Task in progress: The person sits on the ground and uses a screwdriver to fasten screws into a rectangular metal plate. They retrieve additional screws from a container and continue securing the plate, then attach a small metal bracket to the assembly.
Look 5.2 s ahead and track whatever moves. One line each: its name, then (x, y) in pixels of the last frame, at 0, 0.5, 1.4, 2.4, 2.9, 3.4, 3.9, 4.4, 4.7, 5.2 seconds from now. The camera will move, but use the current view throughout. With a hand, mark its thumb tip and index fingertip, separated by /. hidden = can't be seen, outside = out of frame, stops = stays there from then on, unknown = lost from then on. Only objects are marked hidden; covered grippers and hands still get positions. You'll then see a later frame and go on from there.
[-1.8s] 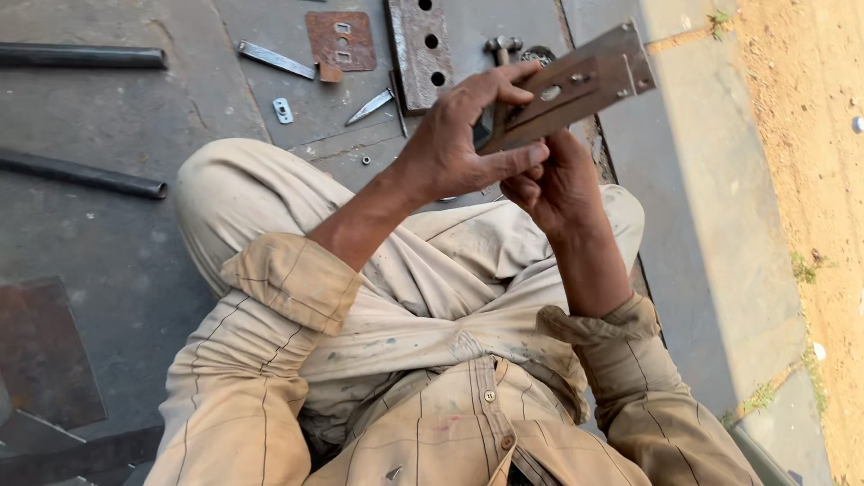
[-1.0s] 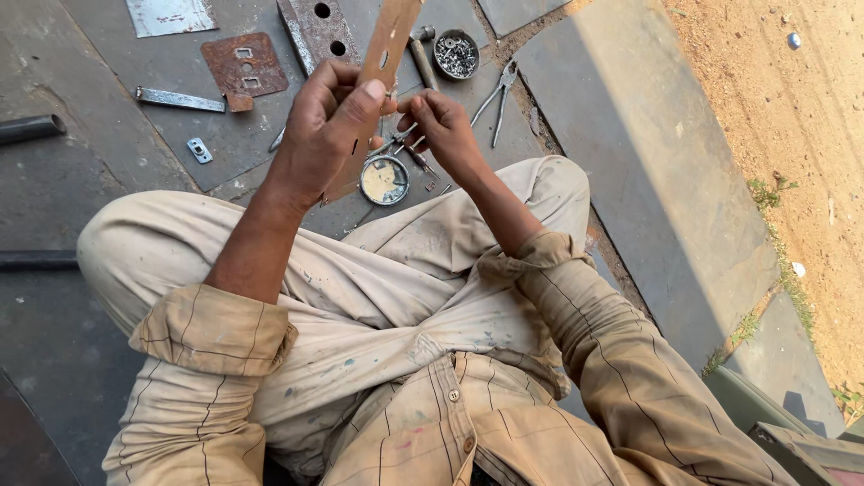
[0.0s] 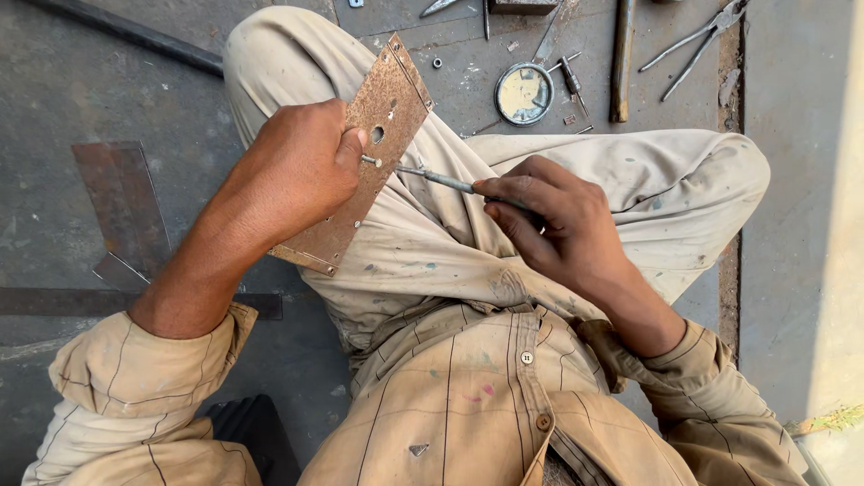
rusty rectangular metal lock plate: (365, 155) (366, 150) (373, 146) (359, 138) (361, 137) (363, 138) (371, 139) (370, 145) (373, 148) (377, 151)
screwdriver with dark handle: (475, 190) (445, 178) (443, 184) (434, 160) (433, 170) (436, 171) (451, 167) (455, 175) stops
left hand: (363, 133)/(342, 143) (367, 133)/(342, 142) (361, 140)/(342, 143) (356, 120)/(334, 123) (353, 126)/(334, 129) (358, 122)/(339, 123) (360, 133)/(345, 130) (364, 130)/(344, 135) (367, 134)/(347, 141) (372, 137)/(351, 144)
right hand: (496, 213)/(487, 188) (473, 209)/(459, 181) (465, 188)/(457, 175) (434, 150)/(441, 164) (436, 160)/(436, 185) (432, 169)/(444, 176) (450, 175)/(467, 169) (455, 192)/(456, 169) (454, 201)/(449, 174) (456, 202)/(455, 173)

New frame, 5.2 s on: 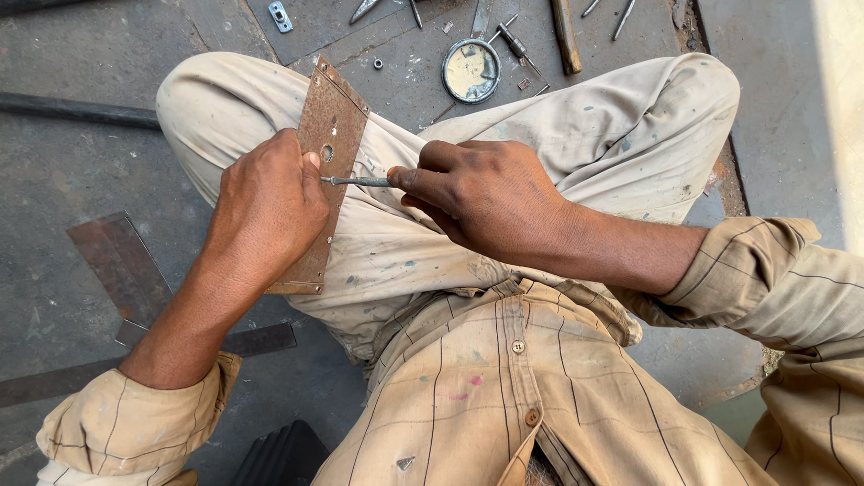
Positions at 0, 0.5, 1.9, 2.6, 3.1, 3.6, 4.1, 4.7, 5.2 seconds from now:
rusty rectangular metal lock plate: (325, 173) (329, 176) (377, 39) outside outside outside outside outside outside
screwdriver with dark handle: (393, 182) (400, 193) (420, 108) outside outside (501, 16) outside outside outside
left hand: (316, 161)/(299, 172) (321, 165)/(306, 170) (380, 110)/(387, 83) (486, 13)/outside (498, 24)/outside (468, 44)/outside (515, 44)/outside outside outside
right hand: (406, 206)/(399, 178) (397, 193)/(407, 189) (404, 107)/(414, 84) outside outside (489, 16)/(501, 5) outside outside outside

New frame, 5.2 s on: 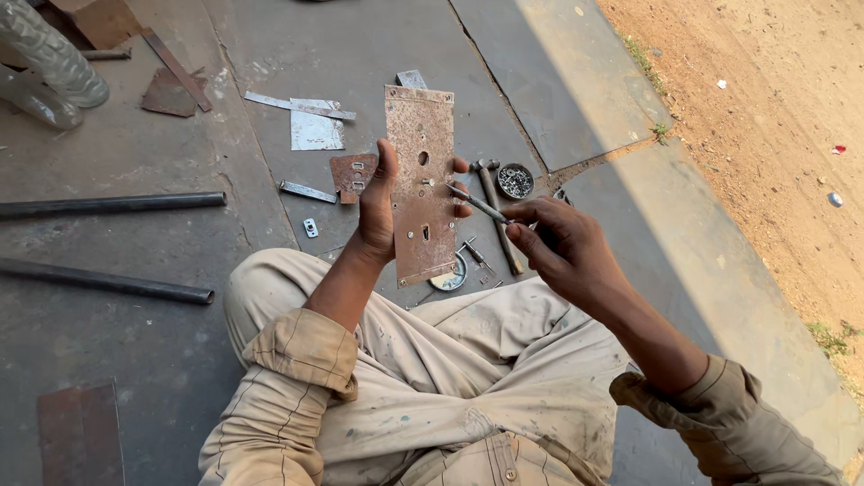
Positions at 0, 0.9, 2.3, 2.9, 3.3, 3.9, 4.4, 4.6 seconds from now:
rusty rectangular metal lock plate: (423, 186) (421, 194) (424, 198) stops
screwdriver with dark handle: (499, 216) (483, 211) (489, 228) (485, 224) (490, 220) (484, 223) (484, 217) (484, 209)
left hand: (379, 147)/(447, 146) (399, 154)/(453, 157) (407, 163)/(456, 171) (416, 171)/(455, 180) (418, 168)/(459, 177) (412, 164)/(457, 176) (417, 166)/(463, 182) (404, 160)/(452, 167)
right hand: (514, 228)/(508, 213) (507, 239)/(492, 220) (496, 229)/(491, 237) (494, 236)/(498, 227) (497, 237)/(503, 227) (486, 220)/(491, 221) (495, 208)/(493, 209) (492, 213)/(496, 202)

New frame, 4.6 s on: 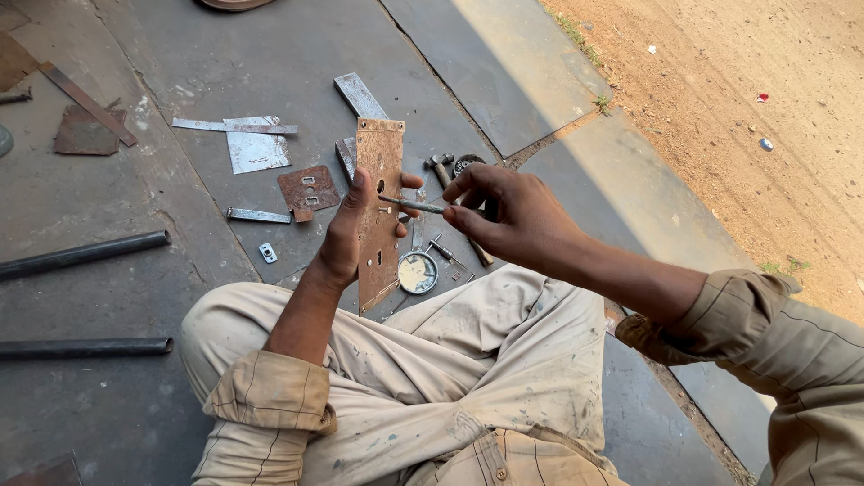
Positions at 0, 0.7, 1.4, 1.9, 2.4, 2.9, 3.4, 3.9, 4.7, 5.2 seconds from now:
screwdriver with dark handle: (441, 211) (438, 211) (439, 216) (434, 216) (440, 222) (443, 221) (445, 215) (450, 216) (441, 222) (445, 232)
left hand: (351, 172)/(403, 171) (339, 165)/(387, 152) (347, 170)/(396, 163) (348, 172)/(395, 166) (354, 175)/(402, 179) (357, 172)/(406, 178) (357, 169)/(410, 184) (345, 168)/(397, 158) (354, 176)/(405, 174) (369, 183)/(411, 185)
right hand: (449, 214)/(452, 201) (456, 227)/(452, 214) (452, 232)/(450, 217) (441, 229)/(451, 219) (450, 218)/(451, 232) (439, 226)/(453, 204) (452, 225)/(459, 217) (464, 228)/(465, 217) (452, 241)/(460, 224) (455, 239)/(461, 236)

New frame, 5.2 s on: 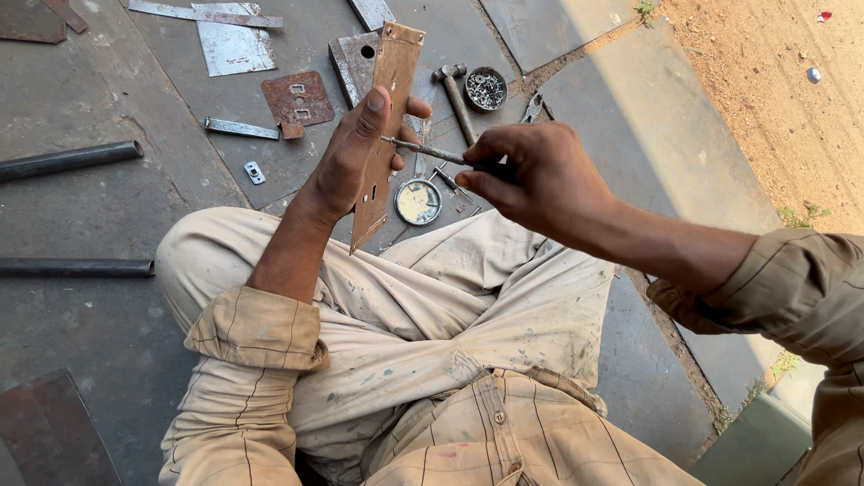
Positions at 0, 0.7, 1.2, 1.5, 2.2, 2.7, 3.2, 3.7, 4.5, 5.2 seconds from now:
rusty rectangular metal lock plate: (383, 135) (382, 132) (382, 137) (381, 137) (380, 142) (378, 142) (381, 141) (382, 138) (380, 138) (367, 128)
screwdriver with dark handle: (456, 159) (460, 163) (456, 158) (457, 151) (455, 148) (456, 147) (453, 151) (457, 144) (455, 155) (465, 134)
left hand: (366, 92)/(419, 98) (363, 93)/(417, 98) (365, 90)/(417, 100) (364, 85)/(417, 102) (364, 84)/(420, 105) (362, 86)/(417, 104) (362, 86)/(417, 104) (367, 85)/(419, 101) (362, 85)/(414, 95) (331, 70)/(393, 64)
right hand: (467, 169)/(474, 165) (462, 153)/(455, 178) (462, 161)/(474, 160) (465, 144)/(471, 148) (458, 164)/(469, 125) (459, 144)/(468, 117) (451, 156)/(463, 124) (462, 138)/(479, 114) (456, 165)/(469, 130) (473, 154)/(475, 131)

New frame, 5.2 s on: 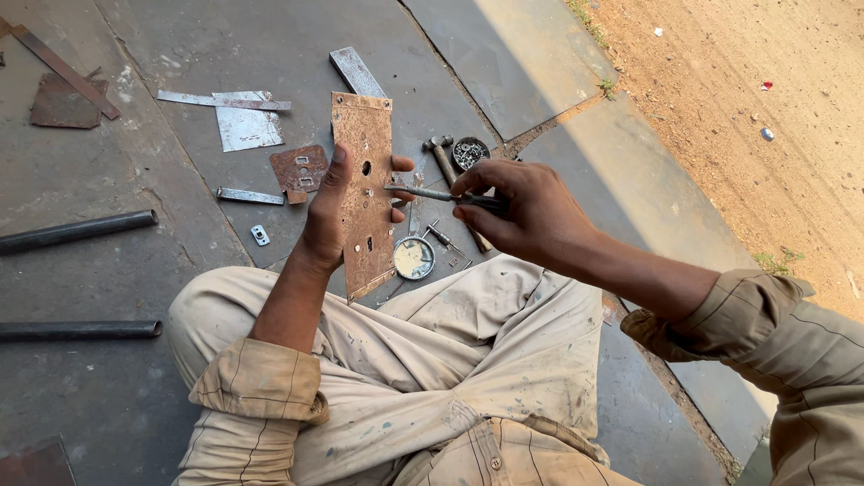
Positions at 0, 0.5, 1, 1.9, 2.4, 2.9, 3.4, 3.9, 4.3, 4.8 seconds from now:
screwdriver with dark handle: (451, 197) (440, 198) (441, 204) (439, 214) (440, 204) (441, 219) (434, 203) (435, 217) stops
left hand: (336, 149)/(388, 141) (337, 151)/(394, 138) (343, 153)/(394, 143) (356, 161)/(402, 164) (361, 162)/(404, 168) (354, 160)/(401, 163) (350, 155)/(396, 157) (362, 161)/(402, 175) (364, 164)/(404, 175) (370, 166)/(407, 174)
right hand: (459, 213)/(459, 194) (458, 217)/(451, 198) (460, 223)/(447, 209) (439, 214)/(448, 215) (440, 214)/(448, 202) (436, 201)/(438, 221) (442, 228)/(439, 204) (436, 224)/(441, 217) stops

